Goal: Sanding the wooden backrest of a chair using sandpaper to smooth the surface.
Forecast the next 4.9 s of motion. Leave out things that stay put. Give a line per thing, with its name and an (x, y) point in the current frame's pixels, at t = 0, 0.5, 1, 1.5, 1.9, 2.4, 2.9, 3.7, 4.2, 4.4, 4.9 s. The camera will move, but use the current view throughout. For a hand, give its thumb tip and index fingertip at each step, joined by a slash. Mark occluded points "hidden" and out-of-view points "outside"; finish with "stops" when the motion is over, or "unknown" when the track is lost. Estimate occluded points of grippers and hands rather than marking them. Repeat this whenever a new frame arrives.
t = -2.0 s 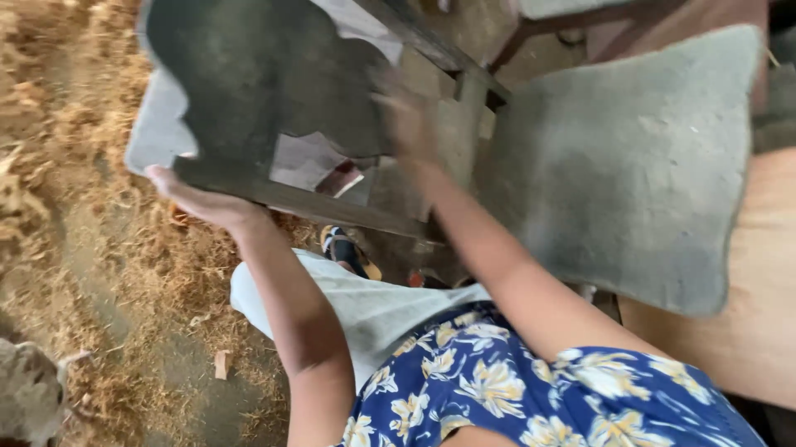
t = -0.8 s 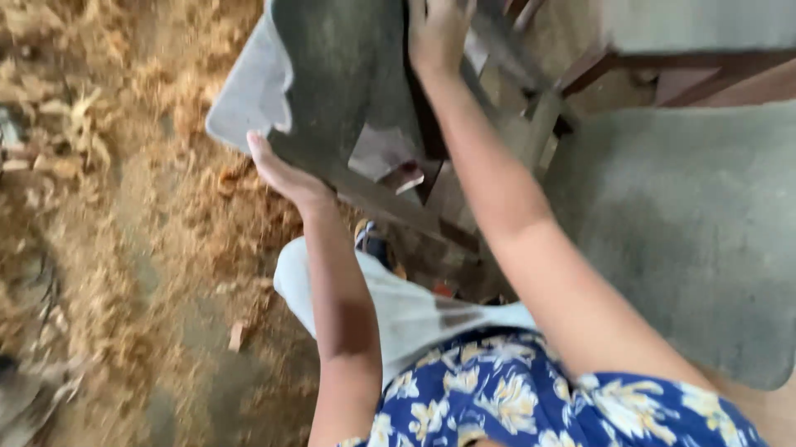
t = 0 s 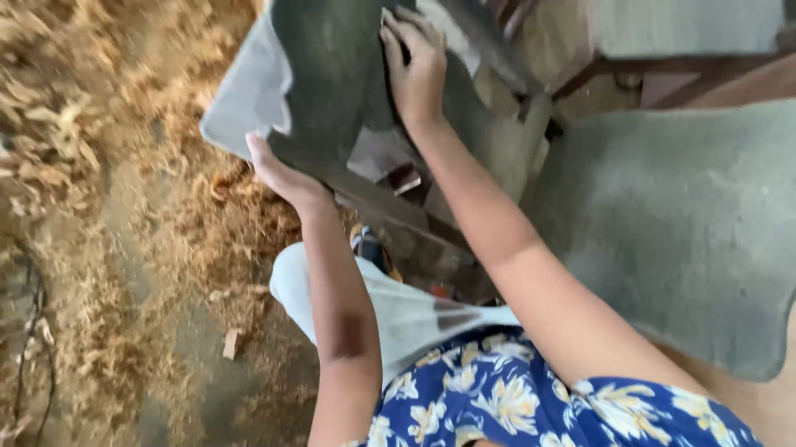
small reddish-brown piece of sandpaper: (384, 20) hidden hidden hidden hidden (488, 238) (496, 240) (520, 243) (536, 245) stops
left hand: (249, 135)/(275, 129) (246, 138)/(269, 114) (257, 137)/(276, 122) (245, 150)/(293, 133) (244, 131)/(279, 118) (254, 152)/(253, 139) (392, 93)/(356, 50) (416, 83)/(381, 36) (512, 200)/(510, 162) (464, 149)/(441, 107) (486, 157)/(469, 130)
right hand: (380, 40)/(382, 28) (354, 101)/(352, 71) (356, 139)/(354, 117) (288, 88)/(280, 68) (266, 136)/(256, 116) (499, 240)/(485, 234) (497, 238)/(492, 236) (485, 237)/(484, 226) (533, 240)/(531, 240) (529, 234)/(527, 235) (529, 240)/(519, 245)

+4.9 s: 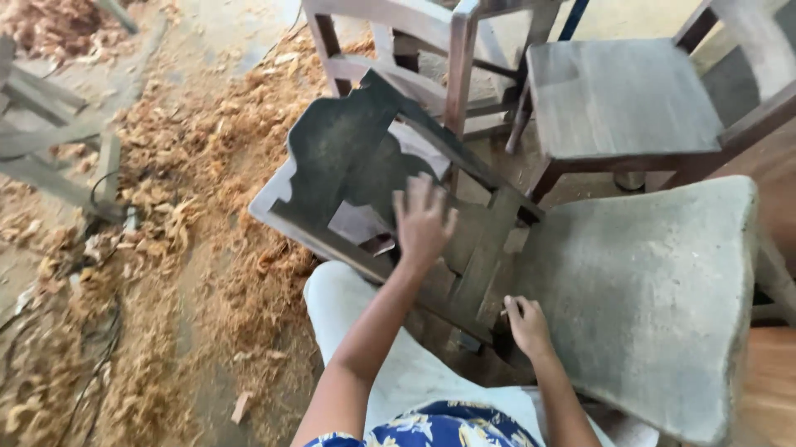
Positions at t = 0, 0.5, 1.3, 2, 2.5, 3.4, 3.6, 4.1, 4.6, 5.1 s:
small reddish-brown piece of sandpaper: (515, 307) (480, 246) (417, 139) (396, 197) (395, 200) (444, 188) (447, 193) (490, 197) (487, 230) (463, 236)
left hand: (452, 212)/(438, 191) (325, 125)/(318, 124) (314, 126)/(278, 119) (318, 130)/(281, 124) (321, 134)/(285, 136) (320, 134)/(281, 127) (318, 133)/(277, 132) (314, 126)/(268, 127) (322, 128)/(280, 125) (321, 129)/(281, 125)
right hand: (506, 296)/(503, 306) (505, 235)/(498, 231) (419, 160)/(410, 138) (400, 204)/(397, 179) (403, 210)/(396, 183) (443, 191)/(444, 185) (441, 196)/(442, 188) (480, 195)/(481, 192) (481, 229)/(482, 223) (462, 231)/(463, 224)

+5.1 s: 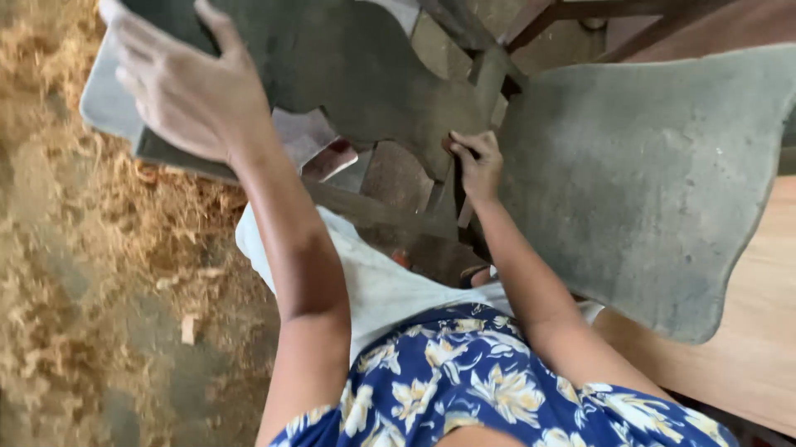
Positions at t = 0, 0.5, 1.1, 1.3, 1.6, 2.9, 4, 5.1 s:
small reddish-brown piece of sandpaper: (449, 144) (463, 134) (410, 97) (299, 11) (377, 65) (391, 3) (321, 52) (496, 189)
left hand: outside/(106, 5) (215, 14)/(133, 17) (216, 17)/(133, 16) (212, 9)/(132, 9) (200, 6)/(120, 8) (220, 12)/(136, 8) (217, 15)/(142, 12) (462, 165)/(454, 137)
right hand: (447, 137)/(448, 128) (458, 132)/(453, 133) (411, 91)/(404, 80) (321, 22)/outside (385, 66)/(382, 55) (401, 8)/outside (347, 62)/(335, 48) (492, 180)/(486, 176)

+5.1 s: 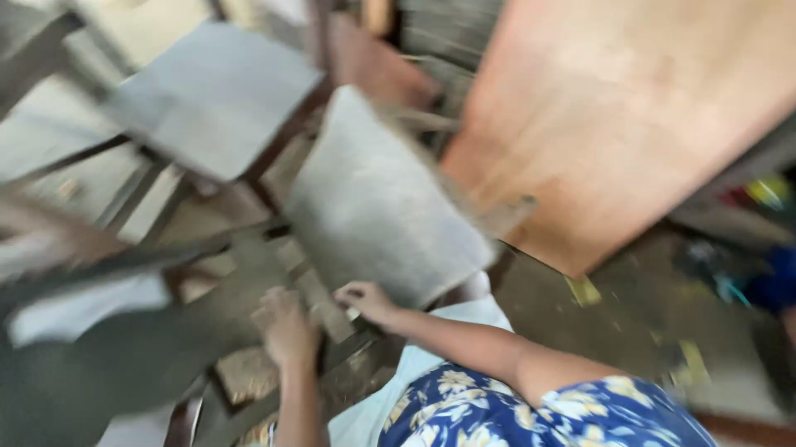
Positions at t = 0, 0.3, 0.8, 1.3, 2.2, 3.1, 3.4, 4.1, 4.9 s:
small reddish-brown piece of sandpaper: (350, 298) (334, 315) (335, 315) (346, 306) (338, 314) (324, 312) (317, 310) hidden hidden
left hand: (314, 310)/(290, 301) (327, 309)/(306, 290) (344, 315)/(323, 295) (330, 323)/(323, 314) (347, 328)/(328, 295) (328, 319)/(314, 313) (319, 313)/(314, 320) outside outside
right hand: (337, 298)/(336, 298) (333, 304)/(332, 303) (334, 296)/(325, 302) (347, 281)/(347, 278) (337, 310)/(339, 264) (335, 318)/(319, 283) (334, 306)/(323, 286) (205, 347)/(186, 336) (190, 339)/(147, 329)

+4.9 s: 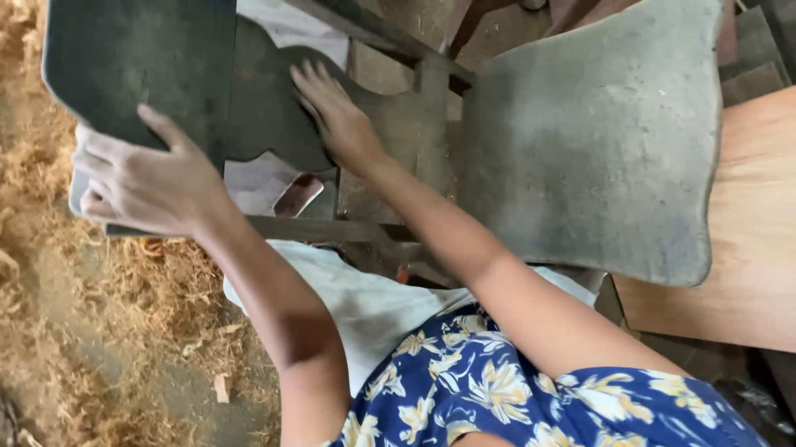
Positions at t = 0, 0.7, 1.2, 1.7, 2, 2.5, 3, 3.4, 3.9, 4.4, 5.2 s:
left hand: (137, 108)/(89, 133) (127, 109)/(79, 134) (126, 106)/(77, 128) (130, 111)/(88, 139) (147, 108)/(106, 141) (152, 118)/(104, 142) (141, 122)/(82, 148) (140, 125)/(79, 153) (142, 126)/(82, 152) (146, 123)/(82, 146) (149, 123)/(87, 146)
right hand: (324, 118)/(302, 79) (426, 72)/(431, 45) (430, 104)/(428, 74) (440, 98)/(434, 83) (435, 160)/(434, 127) (430, 113)/(428, 91) (414, 108)/(421, 82) (406, 137)/(414, 108) (417, 184)/(416, 155) (424, 97)/(427, 79) (430, 145)/(434, 127)

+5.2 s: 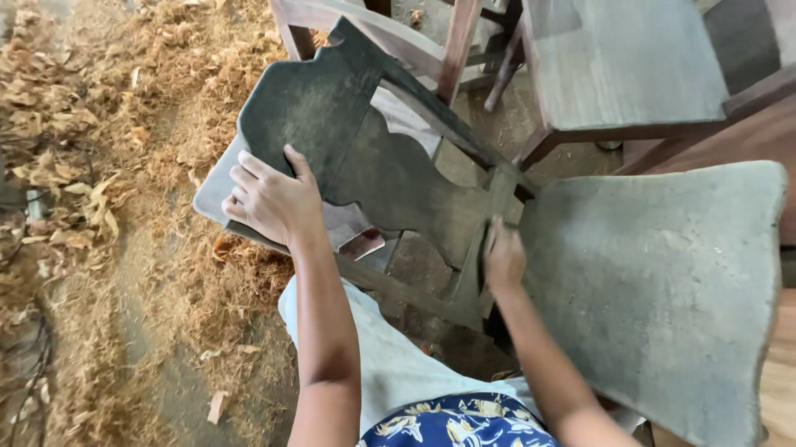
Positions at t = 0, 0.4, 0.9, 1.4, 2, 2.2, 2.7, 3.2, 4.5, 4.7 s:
small reddish-brown piece of sandpaper: (502, 193) (504, 196) (486, 240) (491, 223) (497, 204) (499, 198) stops
right hand: (490, 228)/(498, 215) (497, 201)/(510, 185) (483, 244)/(494, 225) (489, 262)/(491, 247) (497, 195)/(504, 177) (496, 206)/(506, 187) (497, 202)/(506, 182) stops

